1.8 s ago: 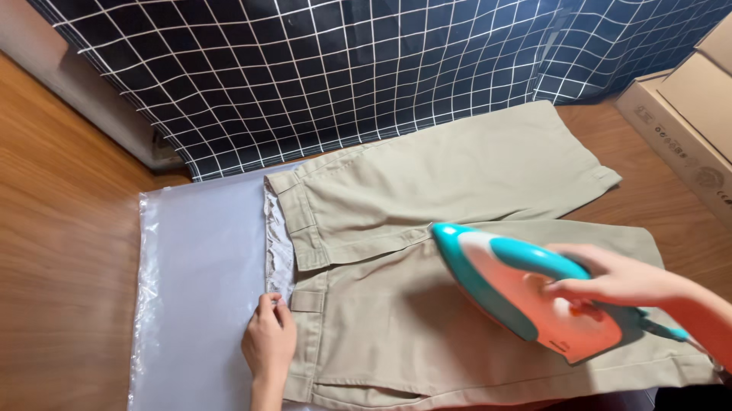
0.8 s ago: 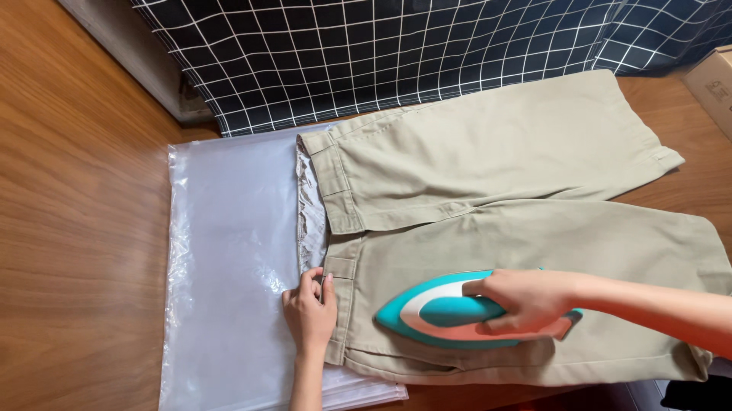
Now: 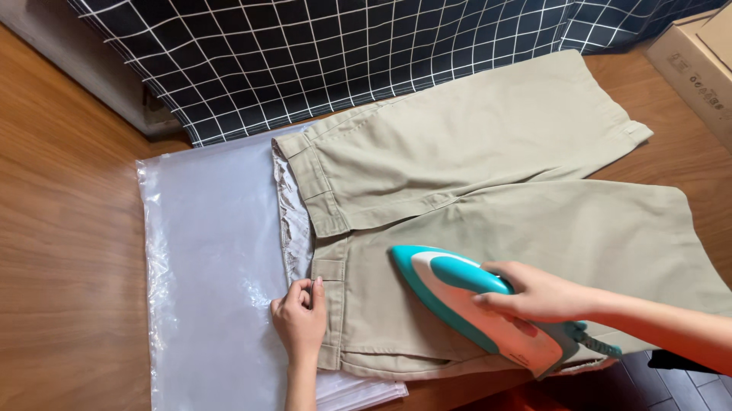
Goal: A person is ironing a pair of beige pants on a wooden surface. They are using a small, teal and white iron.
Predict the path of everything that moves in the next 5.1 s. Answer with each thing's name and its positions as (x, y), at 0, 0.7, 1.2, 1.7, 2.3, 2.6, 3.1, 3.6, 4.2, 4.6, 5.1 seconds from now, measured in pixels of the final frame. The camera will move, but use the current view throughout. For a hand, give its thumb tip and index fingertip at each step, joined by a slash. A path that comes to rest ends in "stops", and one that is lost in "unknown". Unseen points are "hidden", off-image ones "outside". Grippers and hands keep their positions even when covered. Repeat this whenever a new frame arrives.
teal and white iron: (483, 306) (438, 302) (431, 318) (433, 304) (540, 292) (511, 300) (507, 285) (457, 284) (456, 283) (445, 263) (458, 309)
left hand: (318, 282)/(314, 292) (314, 283)/(311, 290) (309, 286)/(309, 291) (311, 286)/(310, 292) (311, 285)/(309, 291) (319, 278)/(303, 267) (343, 257)/(354, 244) (322, 244)/(314, 241) (314, 238)/(313, 233) stops
right hand: (474, 302)/(491, 303) (440, 313)/(434, 300) (420, 315)/(434, 316) (424, 290)/(438, 296) (529, 268)/(545, 285) (507, 294)/(499, 283) (489, 270)/(504, 278) (442, 280)/(453, 289) (458, 293)/(462, 289) (436, 269)/(442, 274) (466, 342)/(471, 321)

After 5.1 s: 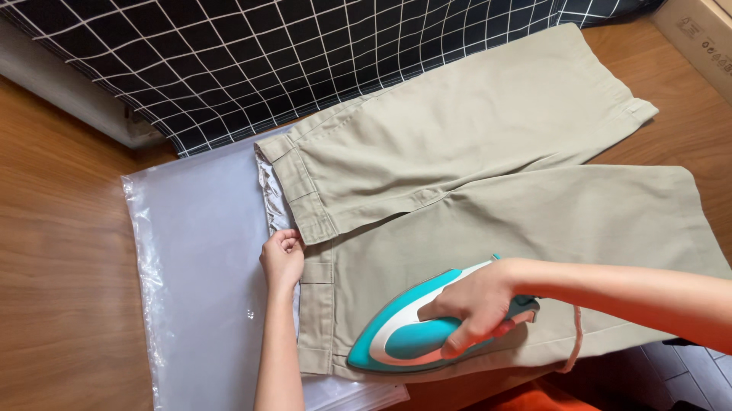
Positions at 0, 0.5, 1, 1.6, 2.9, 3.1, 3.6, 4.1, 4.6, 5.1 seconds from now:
teal and white iron: (440, 320) (451, 273) (465, 315) (522, 289) (677, 297) outside (677, 281) (576, 244) (699, 255) (636, 269)
left hand: (299, 242)/(301, 236) (299, 244)/(301, 235) (297, 241)/(295, 234) (314, 248)/(303, 224) (406, 253)/(387, 224) (409, 252)/(389, 224) (410, 256)/(395, 227) (415, 258)/(405, 225) stops
right hand: (448, 355)/(455, 331) (441, 268)/(448, 274) (464, 319)/(468, 317) (509, 275)/(517, 287) (666, 282)/(672, 293) outside (676, 257)/(686, 276) (566, 232)/(582, 243) (698, 218)/outside (647, 232)/(639, 244)

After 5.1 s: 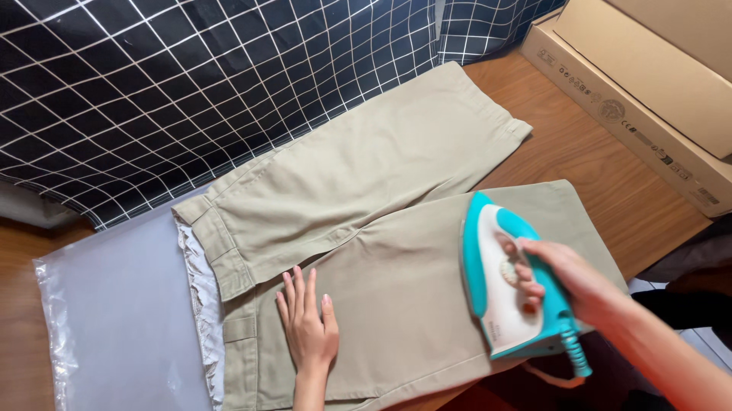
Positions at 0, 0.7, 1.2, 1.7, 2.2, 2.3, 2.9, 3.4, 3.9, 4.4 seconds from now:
teal and white iron: (515, 277) (451, 260) (530, 251) (411, 325) (314, 329) (302, 329) (399, 300) (500, 285) (450, 283) (544, 255)
left hand: (324, 298)/(311, 270) (317, 297)/(297, 271) (318, 298)/(293, 273) (215, 327)/(220, 330) (223, 306)/(202, 297) (243, 299)/(210, 287) (231, 298)/(223, 298) (230, 303)/(223, 296) (363, 269)/(352, 240) (378, 262)/(360, 235)
right hand: (517, 242)/(513, 253) (468, 221)/(469, 241) (547, 211)/(546, 221) (402, 305)/(422, 315) (305, 328)/(320, 331) (291, 326)/(306, 331) (383, 289)/(407, 298) (500, 256)/(498, 276) (441, 264)/(452, 281) (538, 221)/(530, 235)

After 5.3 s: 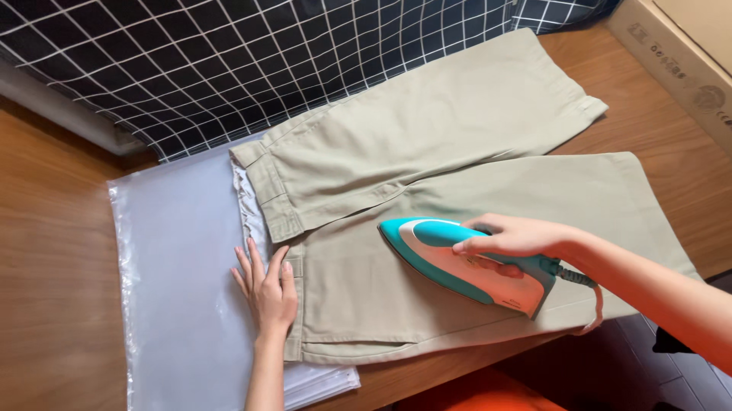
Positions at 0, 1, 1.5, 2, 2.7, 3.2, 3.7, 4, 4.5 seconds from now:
teal and white iron: (469, 263) (379, 286) (425, 295) (586, 277) (556, 265) (634, 236) (595, 206) (456, 151) (352, 150)
left hand: (287, 265)/(286, 248) (282, 279)/(291, 257) (309, 258)/(307, 232) (343, 251)/(326, 227) (361, 253)/(351, 223) (366, 255)/(355, 226) (291, 239)/(279, 240) (286, 223)/(258, 215) (286, 229)/(270, 220)
right hand: (460, 256)/(477, 265) (363, 280)/(376, 286) (416, 288)/(430, 298) (578, 261)/(590, 276) (556, 230)/(566, 251) (644, 194)/(631, 210) (606, 171)/(630, 196) (452, 154)/(476, 150) (349, 168)/(369, 151)

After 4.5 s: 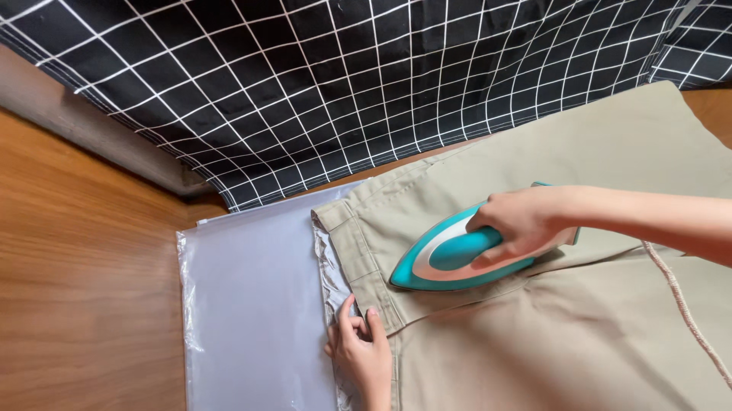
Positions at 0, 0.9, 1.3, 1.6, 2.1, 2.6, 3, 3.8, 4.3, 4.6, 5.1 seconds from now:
teal and white iron: (478, 242) (464, 250) (458, 240) (464, 222) (465, 224) (447, 248) (444, 240) (442, 218) (421, 255) (465, 236) (579, 201)
left hand: (372, 313)/(353, 299) (362, 317)/(340, 301) (361, 321)/(345, 303) (359, 322)/(341, 306) (357, 326)/(344, 311) (333, 261)/(316, 251) (333, 253)/(315, 237) (331, 253)/(326, 237) (337, 256)/(328, 236) (335, 254)/(336, 233) (335, 254)/(338, 234)
right hand: (476, 268)/(498, 244) (467, 270)/(466, 248) (441, 246)/(478, 235) (437, 209)/(479, 216) (436, 206)/(474, 220) (428, 248)/(457, 247) (422, 229)/(450, 236) (414, 192)/(448, 206) (395, 242)/(401, 255) (448, 214)/(455, 220) (578, 160)/(579, 167)

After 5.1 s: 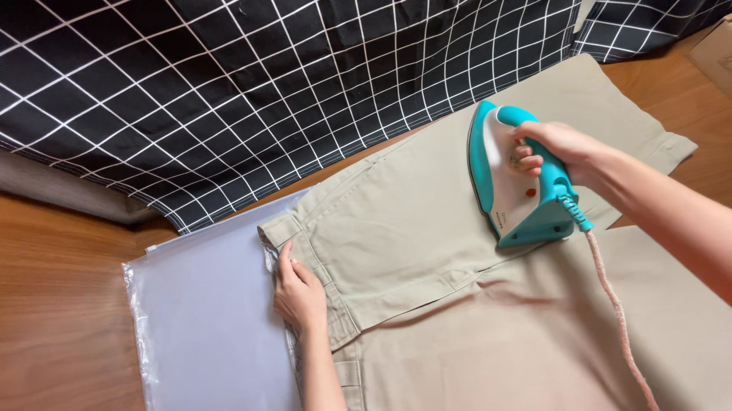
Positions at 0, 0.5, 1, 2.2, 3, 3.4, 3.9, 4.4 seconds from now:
teal and white iron: (517, 177) (376, 253) (441, 219) (588, 146) (389, 217) (462, 192) (567, 150) (603, 131)
left hand: (292, 263)/(292, 242) (292, 262)/(292, 243) (290, 263)/(290, 243) (293, 264)/(287, 246) (292, 264)/(272, 249) stops
right hand: (511, 138)/(513, 144) (346, 240)/(359, 243) (423, 201)/(437, 206) (583, 109)/(598, 120) (378, 206)/(385, 209) (442, 178)/(475, 179) (551, 121)/(580, 127) (598, 80)/(605, 92)

